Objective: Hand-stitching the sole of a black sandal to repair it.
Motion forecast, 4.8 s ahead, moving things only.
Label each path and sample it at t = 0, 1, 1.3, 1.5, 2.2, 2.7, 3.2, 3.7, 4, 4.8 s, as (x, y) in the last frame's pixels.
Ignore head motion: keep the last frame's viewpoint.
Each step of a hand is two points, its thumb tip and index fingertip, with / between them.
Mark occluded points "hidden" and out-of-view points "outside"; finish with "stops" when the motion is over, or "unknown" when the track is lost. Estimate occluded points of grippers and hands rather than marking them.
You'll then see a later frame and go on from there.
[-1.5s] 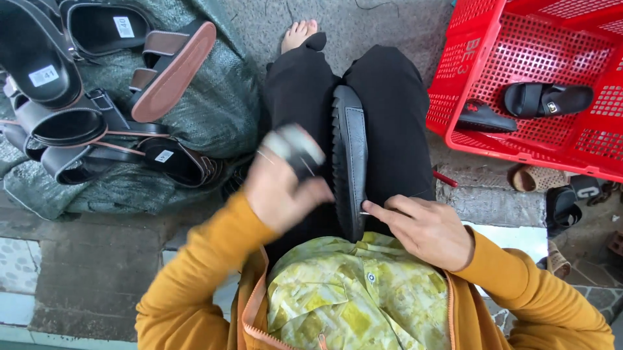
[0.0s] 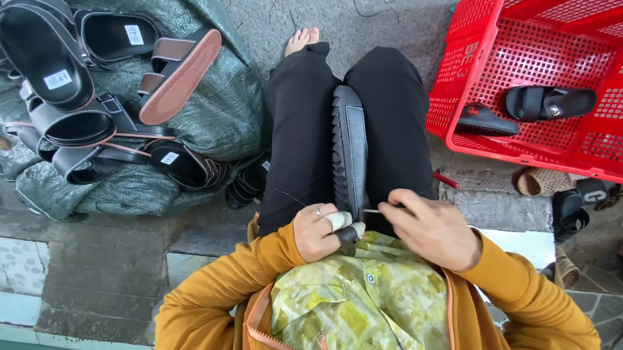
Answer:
wooden-handled stitching awl: (391, 211) (386, 224) (523, 187) (398, 224) (394, 208) (376, 205) (404, 210) (396, 206) (394, 208) (401, 214)
left hand: (367, 226)/(353, 232) (367, 229)/(357, 232) (344, 232)/(330, 202) (337, 227)/(343, 235) (358, 222)/(347, 181) (365, 223)/(340, 198) (351, 224)/(353, 201) (349, 217)/(344, 194) (355, 217)/(346, 188) (357, 223)/(349, 203)
right hand: (398, 217)/(387, 207) (393, 225)/(381, 219) (534, 170)/(534, 157) (396, 240)/(388, 203) (395, 213)/(369, 202) (376, 215)/(369, 202) (412, 218)/(388, 198) (398, 211)/(367, 199) (392, 214)/(368, 199) (401, 217)/(377, 205)

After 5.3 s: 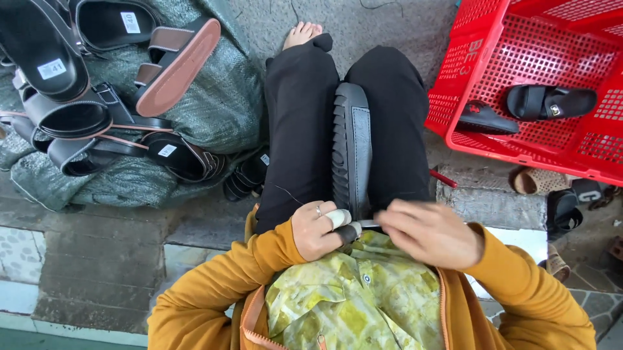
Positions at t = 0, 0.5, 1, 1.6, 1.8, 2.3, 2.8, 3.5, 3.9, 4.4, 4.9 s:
black sandal with ridged sole: (352, 156) (353, 153) (355, 155) (355, 150) (360, 148) (363, 146) (357, 148) (364, 147) (363, 151) (354, 143) (353, 141)
wooden-handled stitching awl: (380, 225) (375, 203) (385, 208) (397, 215) (397, 209) (396, 196) (396, 197) (388, 196) (376, 198) (386, 201) (396, 205)
thin black thread: (290, 195) (289, 196) (290, 193) (403, 205) (392, 189) hidden hidden hidden hidden hidden hidden
left hand: (365, 228)/(352, 233) (352, 221)/(339, 227) (356, 229)/(344, 228) (327, 188)/(340, 199) (318, 113)/(340, 132) (370, 221)/(353, 156) (363, 215)/(350, 157) (366, 223)/(355, 163) (354, 214)/(336, 204) (364, 207)/(357, 184) (360, 206)/(345, 215)
right hand: (401, 226)/(388, 216) (384, 203)/(374, 197) (447, 190)/(437, 184) (386, 214)/(376, 208) (381, 208)/(368, 200) (394, 203)/(371, 186) (396, 203)/(363, 185) (389, 205)/(369, 191) (379, 205)/(378, 193) (429, 212)/(403, 196) (457, 221)/(468, 188)

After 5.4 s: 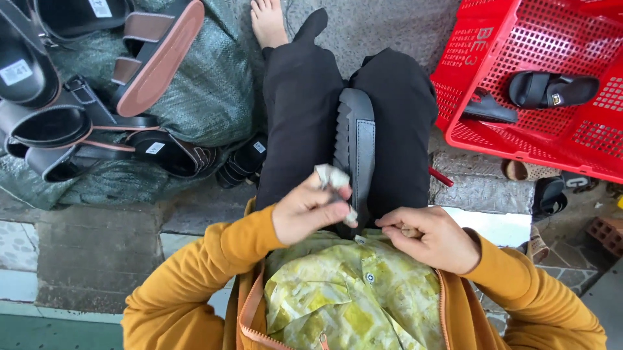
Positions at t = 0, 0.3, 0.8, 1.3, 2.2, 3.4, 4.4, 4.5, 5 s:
wooden-handled stitching awl: (407, 231) (395, 218) (392, 211) (391, 211) (448, 217) (410, 234) (366, 197) (363, 199) hidden
thin black thread: hidden hidden (316, 197) (277, 181) hidden hidden (281, 160) (282, 163) (286, 176)
left hand: (348, 213)/(352, 220) (339, 206)/(357, 213) (255, 166)/(236, 179) (358, 226)/(346, 178) (364, 228)/(368, 201) (339, 198)/(355, 203) (366, 218)/(346, 178) (365, 220)/(342, 190) (354, 212)/(350, 191)
right hand: (388, 232)/(380, 227) (391, 222)/(381, 213) (397, 219)/(376, 201) (390, 218)/(364, 203) (434, 225)/(403, 205) (394, 228)/(380, 222) (372, 210)/(359, 193) (369, 211)/(363, 195) (408, 213)/(381, 195)

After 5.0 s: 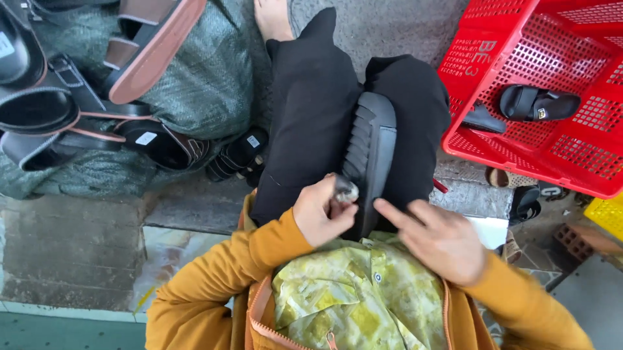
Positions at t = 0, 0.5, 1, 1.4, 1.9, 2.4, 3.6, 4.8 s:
wooden-handled stitching awl: hidden hidden hidden (417, 241) (402, 209) (386, 202) hidden (399, 196)
thin black thread: (295, 177) (298, 190) (298, 191) (317, 186) (342, 181) (293, 156) (297, 189) (296, 145)
left hand: (359, 216)/(357, 195) (365, 231)/(361, 229) (367, 230)/(361, 230) (353, 214)/(357, 220) (337, 146)/(328, 118) (365, 218)/(357, 173) (371, 228)/(365, 228) (370, 211)/(354, 169)
right hand: (414, 220)/(389, 200) (432, 239)/(426, 238) (424, 233)/(415, 233) (398, 232)/(387, 228) (402, 214)/(377, 197) (386, 212)/(370, 195) (490, 228)/(480, 208) (399, 200)/(374, 186)

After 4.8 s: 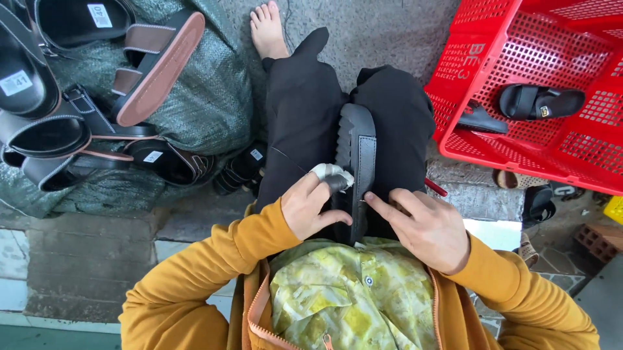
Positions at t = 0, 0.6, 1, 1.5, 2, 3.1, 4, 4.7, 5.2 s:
black sandal with ridged sole: (356, 172) (364, 174) (364, 171) (365, 177) (365, 178) (370, 178) (364, 184) (364, 183) (369, 183)
wooden-handled stitching awl: (393, 204) (376, 208) (439, 218) hidden hidden (378, 204) hidden (566, 195) (409, 224)
thin black thread: (286, 158) (281, 198) (291, 195) (400, 208) (349, 172) hidden (381, 212) (402, 205) (366, 189)
left hand: (363, 221)/(346, 180) (345, 219)/(353, 213) (372, 218)/(382, 202) (365, 232)/(345, 214) (327, 94)/(349, 114) (365, 228)/(348, 213) (380, 228)/(369, 209) (366, 226)/(357, 207) (346, 128)/(350, 150)
right hand: (393, 209)/(367, 195) (375, 214)/(374, 198) (440, 229)/(412, 210) (441, 240)/(470, 179) (387, 217)/(379, 209) (382, 212)/(377, 199) (470, 194)/(480, 168) (540, 194)/(538, 183) (395, 220)/(382, 216)

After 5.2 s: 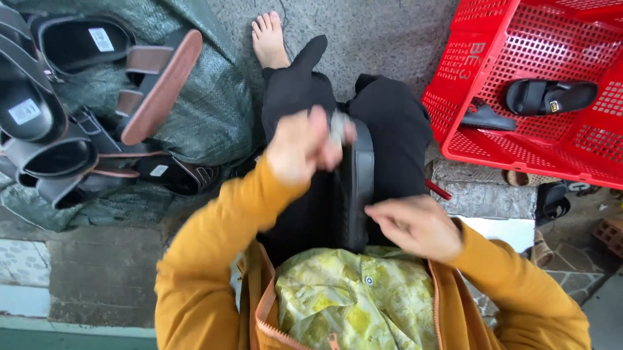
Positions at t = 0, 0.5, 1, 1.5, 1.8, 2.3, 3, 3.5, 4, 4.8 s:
wooden-handled stitching awl: (397, 224) (390, 199) (388, 200) (372, 202) (367, 199) (386, 208) (417, 226) (397, 193) (366, 192) (390, 209)
thin black thread: (352, 191) (315, 177) (276, 163) (276, 174) (277, 181) (277, 194) (280, 172) (283, 156) (285, 172) (290, 197)
left hand: (328, 132)/(334, 153) (355, 215)/(339, 173) (361, 216)/(339, 180) (360, 223)/(340, 203) (344, 209)/(344, 192) (364, 216)/(349, 226) (335, 158)/(353, 184) (354, 202)/(342, 156) (359, 216)/(333, 195) (370, 218)/(359, 221)
right hand: (384, 220)/(370, 217) (388, 202)/(364, 189) (390, 206)/(364, 189) (375, 208)/(371, 193) (374, 210)/(364, 193) (396, 218)/(382, 210) (391, 219)/(381, 214) (394, 197)/(368, 184) (373, 198)/(364, 186) (401, 221)/(390, 210)

